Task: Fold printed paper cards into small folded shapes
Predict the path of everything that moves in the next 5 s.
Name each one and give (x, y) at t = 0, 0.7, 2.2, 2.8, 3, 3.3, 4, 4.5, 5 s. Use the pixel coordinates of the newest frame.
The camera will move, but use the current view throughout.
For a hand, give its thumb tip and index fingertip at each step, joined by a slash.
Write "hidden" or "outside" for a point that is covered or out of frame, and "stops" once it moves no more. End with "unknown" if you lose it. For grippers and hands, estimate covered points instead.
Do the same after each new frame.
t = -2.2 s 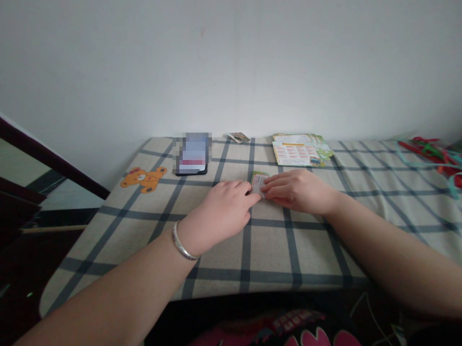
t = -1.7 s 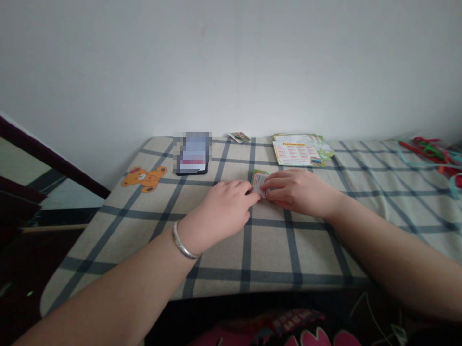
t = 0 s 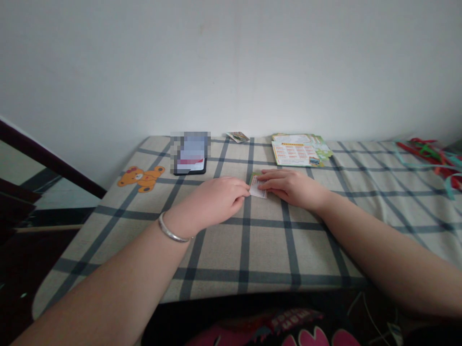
left hand: (244, 197)/(252, 195) (247, 200)/(258, 196) (247, 206)/(263, 197) (245, 206)/(263, 198) (246, 204)/(261, 198) (242, 195)/(246, 196) (241, 191)/(244, 186) (242, 189)/(247, 183) (242, 187)/(251, 181)
right hand: (269, 190)/(258, 192) (266, 186)/(254, 188) (276, 186)/(264, 183) (271, 182)/(265, 178) (267, 182)/(266, 179) (267, 182)/(266, 179) (260, 191)/(261, 171) (259, 194)/(261, 171) (267, 179)/(267, 174)

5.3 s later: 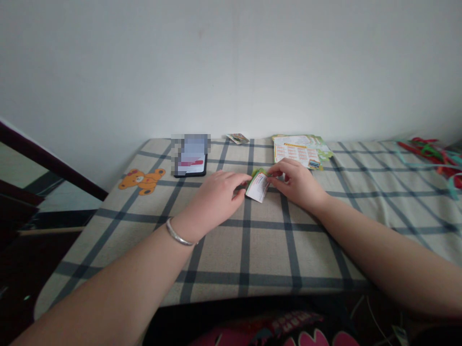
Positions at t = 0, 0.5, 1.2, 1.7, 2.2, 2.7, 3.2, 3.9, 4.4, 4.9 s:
left hand: (243, 190)/(253, 180) (237, 185)/(245, 182) (242, 190)/(248, 184) (240, 189)/(243, 186) (245, 199)/(250, 199) (250, 206)/(255, 207) (251, 206)/(255, 208) (252, 208)/(256, 207) (252, 209)/(256, 207) (252, 208)/(256, 202)
right hand: (269, 178)/(269, 177) (273, 178)/(270, 179) (266, 193)/(260, 192) (266, 201)/(259, 203) (270, 201)/(260, 203) (274, 199)/(265, 199) (274, 196)/(266, 196) (267, 189)/(265, 189) (267, 194)/(259, 192) (266, 193)/(257, 191)

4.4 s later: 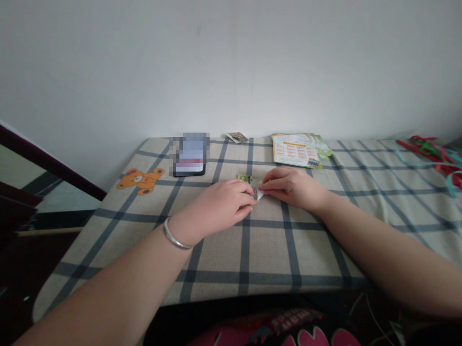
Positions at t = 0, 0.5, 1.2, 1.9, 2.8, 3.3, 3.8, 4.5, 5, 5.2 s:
right hand: (266, 192)/(259, 191) (266, 191)/(256, 190) (266, 190)/(265, 190) (267, 191)/(263, 193) (269, 197)/(262, 198) (270, 198)/(262, 199) (272, 195)/(266, 197) (279, 189)/(274, 192) (282, 188)/(278, 190) (281, 187)/(277, 188)

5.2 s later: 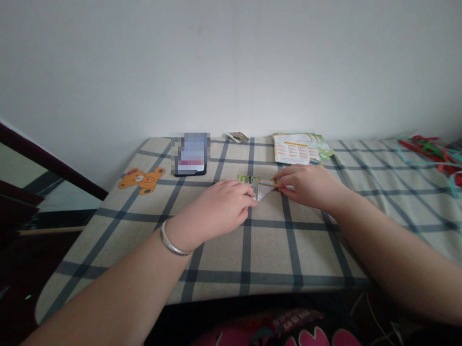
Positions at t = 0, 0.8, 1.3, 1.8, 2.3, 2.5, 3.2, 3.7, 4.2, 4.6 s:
left hand: (247, 206)/(257, 207) (249, 200)/(255, 197) (251, 200)/(251, 200) (250, 194)/(251, 198) (247, 185)/(247, 189) (246, 187)/(245, 189) (248, 185)/(247, 179) (241, 186)/(248, 171) (250, 198)/(255, 195) (246, 196)/(252, 192)
right hand: (282, 186)/(279, 188) (273, 187)/(275, 188) (267, 193)/(268, 193) (261, 200)/(261, 192) (268, 186)/(265, 186) (269, 184)/(266, 184) (269, 182)/(265, 172) (267, 187)/(269, 175) (272, 182)/(268, 175) (274, 185)/(265, 185)

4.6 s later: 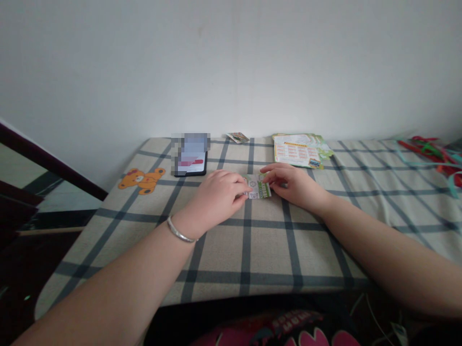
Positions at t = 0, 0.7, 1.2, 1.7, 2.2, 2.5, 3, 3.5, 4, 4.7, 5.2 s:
left hand: (246, 196)/(252, 193) (248, 198)/(255, 198) (251, 206)/(260, 205) (251, 207)/(259, 208) (254, 208)/(259, 208) (254, 205)/(262, 199) (254, 208)/(262, 203) (254, 209)/(261, 203) (255, 208)/(261, 198) (258, 216)/(259, 200) (256, 213)/(257, 203)
right hand: (273, 185)/(265, 186) (273, 187)/(267, 189) (279, 193)/(273, 196) (269, 190)/(268, 192) (267, 190)/(270, 192) (266, 189)/(270, 193) (268, 191)/(269, 188) (270, 192)/(266, 195) (270, 188)/(265, 189) (268, 196)/(263, 198) (269, 197)/(265, 199)

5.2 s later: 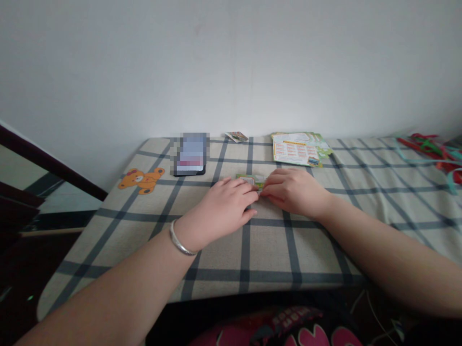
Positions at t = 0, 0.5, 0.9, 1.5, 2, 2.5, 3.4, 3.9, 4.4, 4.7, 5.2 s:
folded green and white printed paper card: (256, 184) (256, 183) (257, 184) (258, 184) (257, 183) (256, 183) (257, 189) (256, 193) (254, 198) (253, 198) (255, 192)
left hand: (255, 211)/(256, 202) (255, 210)/(256, 201) (255, 210)/(257, 202) (248, 206)/(257, 199) (245, 205)/(256, 201) (253, 203)/(262, 197) (246, 201)/(250, 198) (240, 196)/(251, 201) (244, 197)/(251, 198) (245, 198)/(246, 202) (249, 199)/(249, 201)
right hand: (268, 195)/(264, 198) (267, 195)/(265, 199) (273, 188)/(269, 190) (283, 182)/(281, 187) (278, 183)/(275, 183) (275, 184)/(262, 173) (270, 187)/(262, 188) (265, 192)/(259, 192) (263, 197)/(259, 197) (261, 197)/(261, 199) (262, 199)/(263, 200)

